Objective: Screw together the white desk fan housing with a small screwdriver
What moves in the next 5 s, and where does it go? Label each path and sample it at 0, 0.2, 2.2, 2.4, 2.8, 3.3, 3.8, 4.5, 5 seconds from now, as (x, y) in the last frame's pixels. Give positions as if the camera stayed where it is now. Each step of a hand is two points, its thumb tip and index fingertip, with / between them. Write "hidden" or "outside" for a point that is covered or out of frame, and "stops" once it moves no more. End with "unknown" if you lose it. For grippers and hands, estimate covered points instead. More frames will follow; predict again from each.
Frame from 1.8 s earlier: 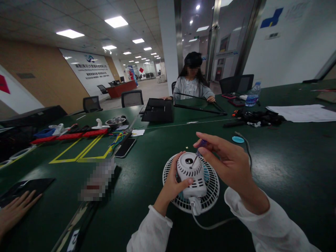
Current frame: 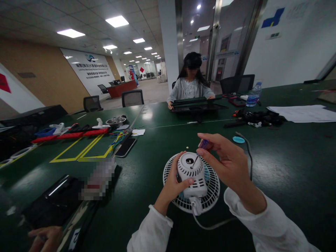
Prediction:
left hand: (194, 180)/(183, 154) (194, 180)/(183, 154) (175, 215)/(181, 212) (181, 164)/(176, 150) (193, 184)/(180, 155) stops
right hand: (200, 151)/(197, 137) (200, 151)/(197, 137) (203, 150)/(193, 141) (199, 150)/(192, 142) (201, 148)/(201, 138) (202, 147)/(194, 141) (202, 148)/(198, 139) (200, 149)/(195, 141) (202, 150)/(194, 144)

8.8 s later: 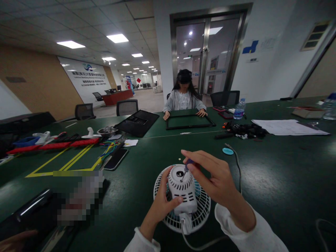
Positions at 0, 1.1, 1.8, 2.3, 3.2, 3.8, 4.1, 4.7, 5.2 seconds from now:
right hand: (192, 166)/(180, 154) (184, 168)/(180, 158) (189, 166)/(180, 154) (184, 167)/(182, 160) (193, 165)/(182, 159) (186, 165)/(185, 158) (186, 167)/(189, 161) (188, 166)/(185, 159) (186, 167)/(182, 161)

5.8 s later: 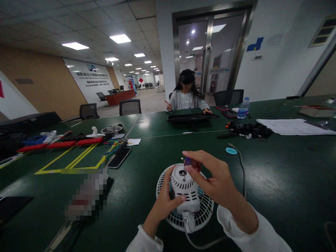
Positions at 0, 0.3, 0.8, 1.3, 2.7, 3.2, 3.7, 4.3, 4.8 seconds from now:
right hand: (189, 168)/(183, 157) (187, 168)/(186, 161) (187, 168)/(183, 160) (188, 167)/(182, 154) (189, 164)/(186, 154) (189, 164)/(183, 152) (188, 165)/(181, 152) (189, 166)/(181, 154) (188, 163)/(189, 153)

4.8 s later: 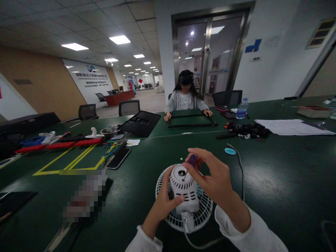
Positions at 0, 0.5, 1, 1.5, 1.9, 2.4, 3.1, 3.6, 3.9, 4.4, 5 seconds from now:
right hand: (187, 163)/(187, 153) (190, 165)/(181, 154) (186, 165)/(182, 154) (186, 166)/(182, 157) (185, 166)/(186, 161) (191, 167)/(180, 153) (187, 168)/(179, 156) (187, 169)/(179, 159) (189, 167)/(181, 155) (186, 169)/(181, 159) (189, 168)/(181, 158)

